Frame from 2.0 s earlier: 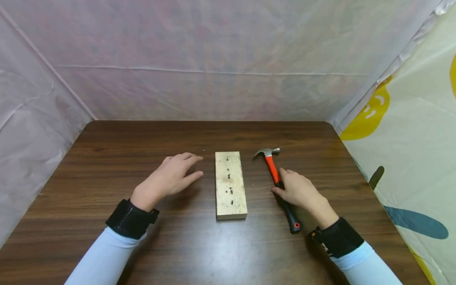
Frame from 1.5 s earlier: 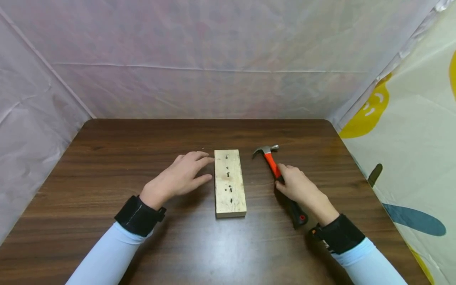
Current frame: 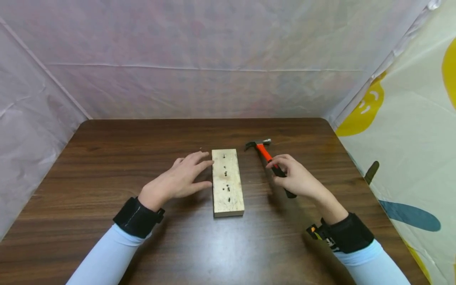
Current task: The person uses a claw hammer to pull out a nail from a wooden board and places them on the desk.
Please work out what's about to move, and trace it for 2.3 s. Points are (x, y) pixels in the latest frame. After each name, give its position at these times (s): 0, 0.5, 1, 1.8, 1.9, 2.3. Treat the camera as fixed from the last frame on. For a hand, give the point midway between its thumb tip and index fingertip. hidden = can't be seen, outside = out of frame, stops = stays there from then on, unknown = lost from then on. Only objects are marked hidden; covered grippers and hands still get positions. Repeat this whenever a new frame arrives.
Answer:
claw hammer with red and black handle: (271, 162) (266, 153) (263, 144) (272, 147) (273, 147) (279, 150)
left hand: (211, 172) (212, 174) (216, 184) (217, 185) (218, 185) (216, 177)
right hand: (268, 173) (260, 168) (262, 150) (278, 131) (280, 130) (285, 126)

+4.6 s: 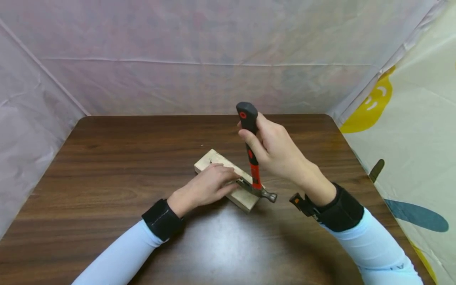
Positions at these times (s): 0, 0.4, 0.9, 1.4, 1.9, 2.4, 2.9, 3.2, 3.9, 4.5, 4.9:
left hand: (238, 183) (245, 181) (243, 182) (242, 180) (227, 173) (226, 173) (226, 174) (226, 174) (219, 166) stops
right hand: (238, 131) (240, 132) (244, 156) (247, 171) (243, 170) (242, 169) (249, 170) (249, 171) (250, 167) (250, 168) (246, 165)

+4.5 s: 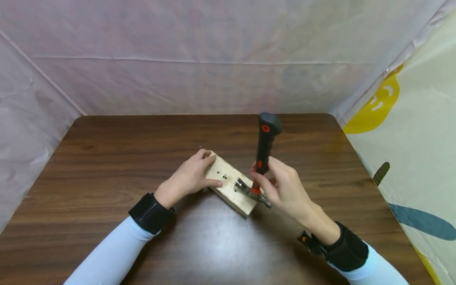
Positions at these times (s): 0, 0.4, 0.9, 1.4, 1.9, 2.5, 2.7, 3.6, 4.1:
right hand: (250, 173) (246, 169) (248, 173) (248, 173) (247, 173) (248, 172) (247, 172) (248, 133) (250, 133)

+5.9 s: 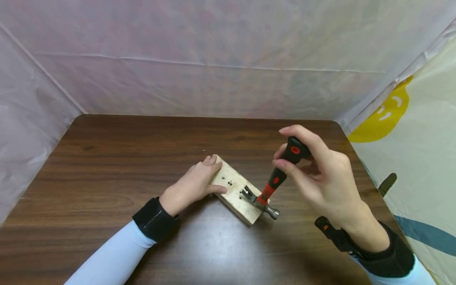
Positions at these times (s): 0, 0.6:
right hand: (277, 147) (289, 155)

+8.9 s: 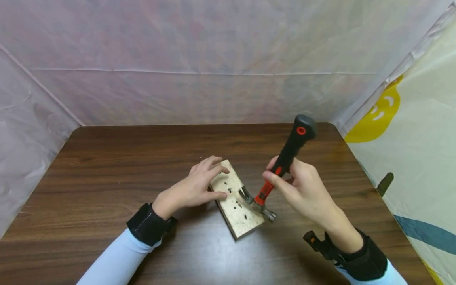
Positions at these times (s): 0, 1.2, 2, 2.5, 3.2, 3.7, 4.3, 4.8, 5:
claw hammer with red and black handle: (276, 175) (253, 179) (246, 180) (244, 180) (243, 178) (242, 178) (242, 179) (243, 179) (249, 184)
wooden board: (234, 200) (239, 211) stops
left hand: (226, 183) (231, 191) (231, 194) (231, 193) (231, 190) stops
right hand: (264, 173) (241, 175) (232, 173) (231, 175) (228, 175) (227, 159) (220, 134) (223, 135) (232, 142)

